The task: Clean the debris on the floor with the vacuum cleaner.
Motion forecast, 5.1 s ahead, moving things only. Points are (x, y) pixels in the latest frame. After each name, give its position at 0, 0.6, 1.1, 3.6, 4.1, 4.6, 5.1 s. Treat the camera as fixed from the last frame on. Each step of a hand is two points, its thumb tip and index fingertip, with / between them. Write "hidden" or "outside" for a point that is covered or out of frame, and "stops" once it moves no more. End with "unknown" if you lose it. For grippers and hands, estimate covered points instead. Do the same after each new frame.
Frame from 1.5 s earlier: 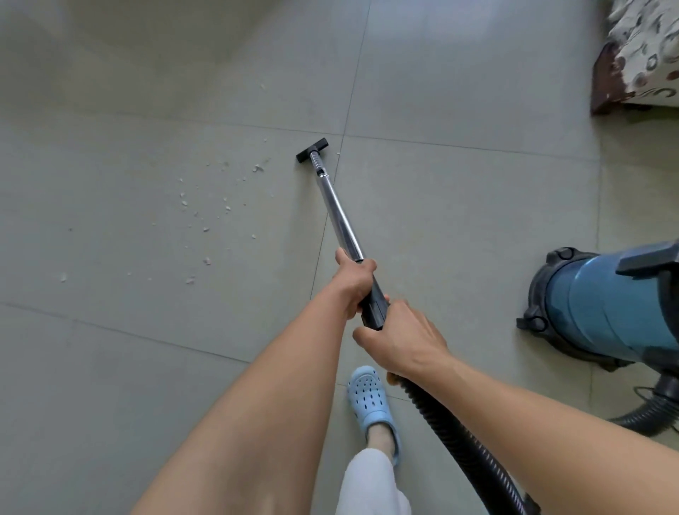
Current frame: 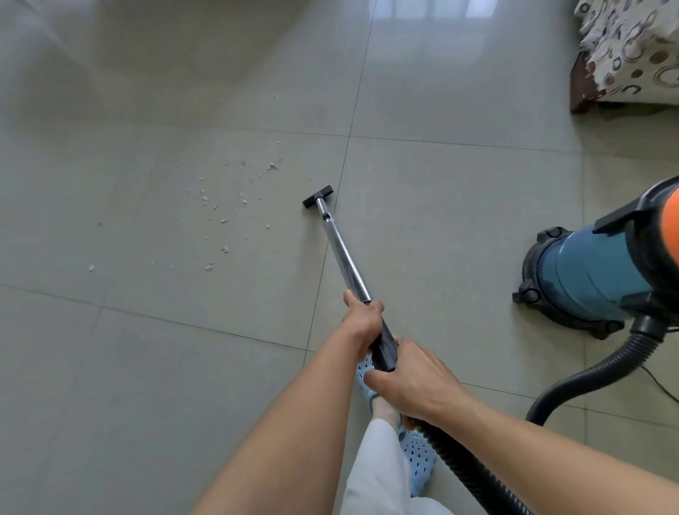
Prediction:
vacuum cleaner wand with hose: (351, 274) (306, 217) (263, 156) (206, 171) (235, 212) (238, 247) (246, 325)
left hand: (376, 305)/(368, 304) (331, 245)/(324, 243) (287, 187)/(284, 187) (237, 192)/(219, 196) (267, 230)/(247, 232) (273, 266)/(249, 264) (280, 337)/(264, 330)
right hand: (374, 377)/(388, 368) (322, 291)/(333, 285) (266, 214)/(282, 210) (205, 225)/(217, 227) (237, 279)/(252, 281) (242, 325)/(259, 327) (244, 418)/(254, 426)

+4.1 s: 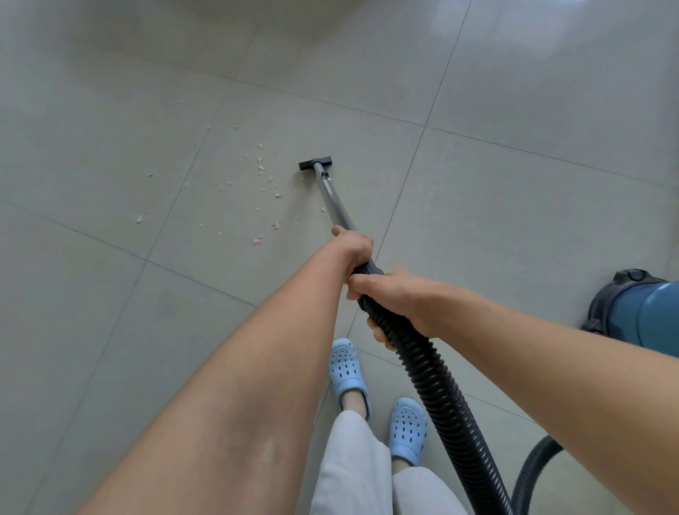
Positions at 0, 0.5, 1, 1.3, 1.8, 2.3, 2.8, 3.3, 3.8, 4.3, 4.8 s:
vacuum cleaner wand with hose: (342, 218) (342, 258) (347, 347) (360, 409) (417, 483) (412, 405) (351, 299) (297, 237) (270, 245) (278, 330) (281, 432)
left hand: (365, 238)/(336, 232) (367, 279)/(335, 268) (368, 358)/(346, 344) (383, 419)/(363, 403) (437, 494)/(419, 476) (429, 429)/(418, 417) (367, 318)/(358, 312) (315, 257)/(302, 250) (297, 262)/(277, 250) (306, 345)/(282, 326) (311, 444)/(293, 419)
right hand: (348, 300)/(362, 304) (352, 353)/(367, 357) (348, 455)/(357, 465) outside outside outside (342, 392)/(353, 388) (277, 315)/(287, 318) (262, 327)/(274, 329) (274, 437)/(287, 437) outside

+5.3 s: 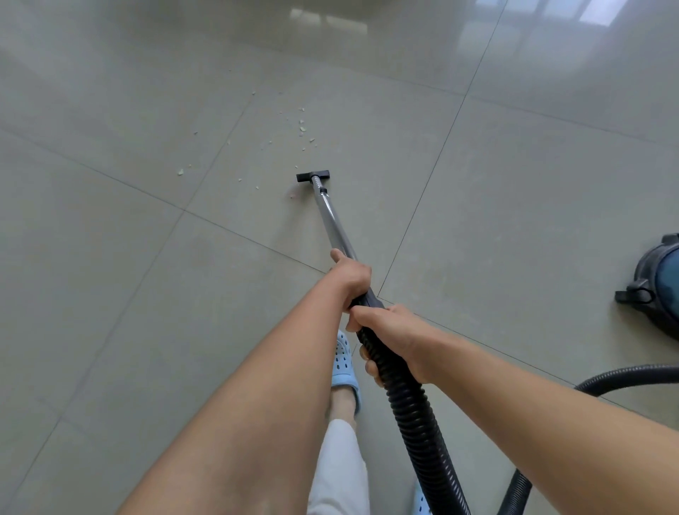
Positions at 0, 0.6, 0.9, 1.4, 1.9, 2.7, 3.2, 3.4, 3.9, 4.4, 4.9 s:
vacuum cleaner wand with hose: (341, 239) (293, 129) (277, 92) (254, 87) (257, 130) (277, 246) (290, 287) (280, 283) (246, 241) (213, 164) (216, 137)
left hand: (365, 265)/(336, 250) (315, 163)/(296, 157) (297, 127)/(288, 126) (274, 120)/(265, 119) (280, 162)/(271, 162) (305, 271)/(294, 267) (323, 311)/(310, 307) (313, 306)/(301, 303) (277, 265)/(272, 265) (241, 185)/(238, 191) (245, 160)/(242, 167)
right hand: (347, 332)/(357, 336) (283, 191)/(295, 196) (265, 144)/(278, 150) (244, 139)/(255, 142) (251, 186)/(261, 190) (280, 332)/(289, 336) (298, 397)/(314, 400) (287, 390)/(303, 391) (251, 327)/(265, 322) (217, 221)/(226, 222) (218, 191)/(228, 191)

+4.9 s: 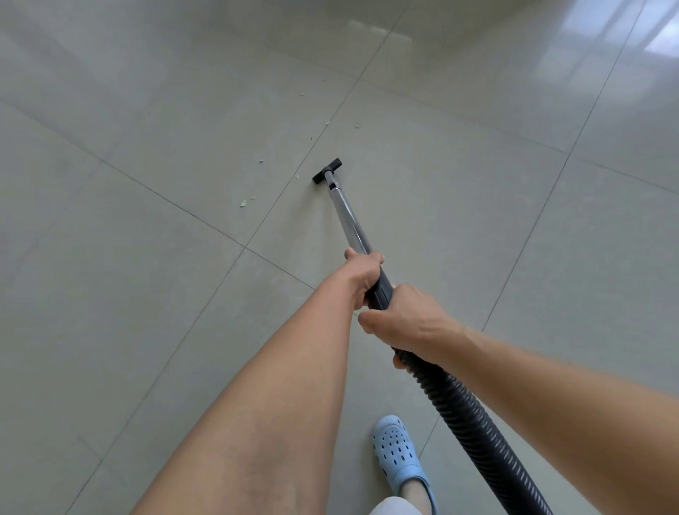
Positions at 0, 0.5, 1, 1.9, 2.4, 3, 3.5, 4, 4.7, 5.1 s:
vacuum cleaner wand with hose: (355, 237) (386, 272) (425, 328) (483, 486) (480, 470) (412, 292) (376, 206) (406, 199) (391, 102) (364, 40)
left hand: (377, 258)/(366, 259) (405, 293)/(392, 291) (440, 347)/(424, 343) (501, 494)/(467, 467) (496, 489)/(472, 470) (432, 323)/(405, 305) (393, 234)/(374, 229) (425, 233)/(399, 224) (405, 135)/(383, 135) (374, 72)/(365, 74)
right hand: (372, 322)/(381, 322) (406, 373)/(415, 369) (449, 449)/(457, 448) outside outside (431, 412)/(445, 413) (377, 290)/(389, 290) (420, 285)/(428, 281) (392, 161)/(400, 159) (355, 84)/(364, 90)

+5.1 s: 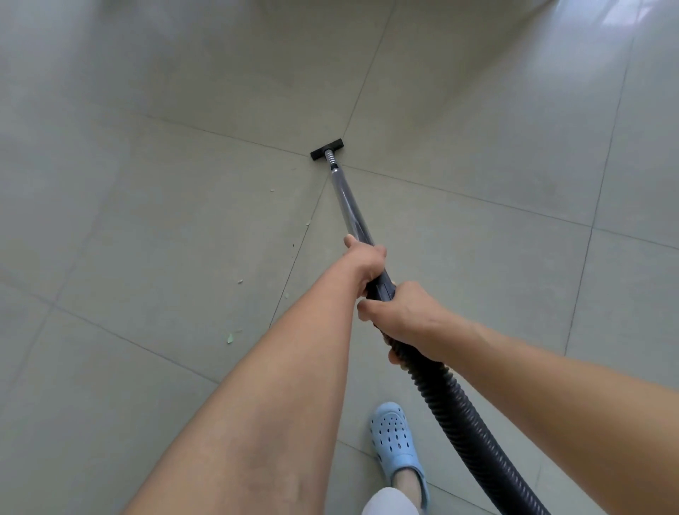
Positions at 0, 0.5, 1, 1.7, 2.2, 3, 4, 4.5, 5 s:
vacuum cleaner wand with hose: (358, 226) (304, 195) (322, 267) (288, 265) (266, 226) (381, 381) (365, 428) (304, 385) (341, 472)
left hand: (375, 251)/(363, 249) (326, 214)/(308, 211) (349, 288)/(317, 276) (320, 294)/(291, 281) (296, 247)/(283, 246) (408, 396)/(392, 390) (391, 447)/(355, 417) (331, 401)/(315, 387) (372, 480)/(335, 446)
right hand: (363, 314)/(376, 316) (309, 272)/(322, 274) (341, 374)/(360, 376) (311, 372)/(329, 372) (283, 307)/(297, 305) outside outside outside outside

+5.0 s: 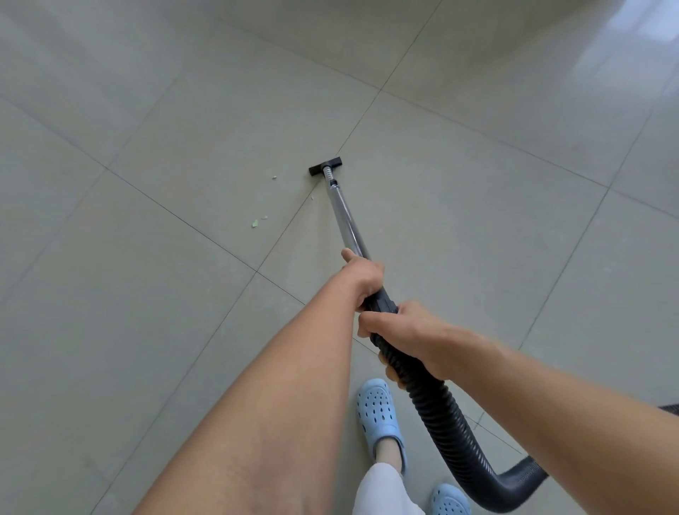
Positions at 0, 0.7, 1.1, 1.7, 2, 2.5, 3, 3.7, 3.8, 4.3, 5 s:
vacuum cleaner wand with hose: (353, 240) (392, 363) (365, 336) (296, 248) (283, 244) (301, 295) (340, 357) (300, 372) (283, 359) (231, 299) (359, 412)
left hand: (373, 269)/(346, 253) (418, 391)/(378, 362) (389, 362)/(360, 341) (321, 275)/(304, 265) (309, 267)/(290, 256) (328, 316)/(304, 302) (371, 378)/(342, 359) (334, 391)/(310, 371) (319, 378)/(296, 361) (268, 313)/(257, 311) (390, 422)/(370, 412)
right hand: (360, 335)/(376, 339) (426, 514)/outside (388, 460)/(401, 462) (308, 338)/(324, 340) (296, 329)/(312, 330) (325, 399)/(341, 401) (379, 489)/(397, 489) (332, 508)/(352, 506) (312, 488)/(331, 483) (252, 391)/(267, 387) outside

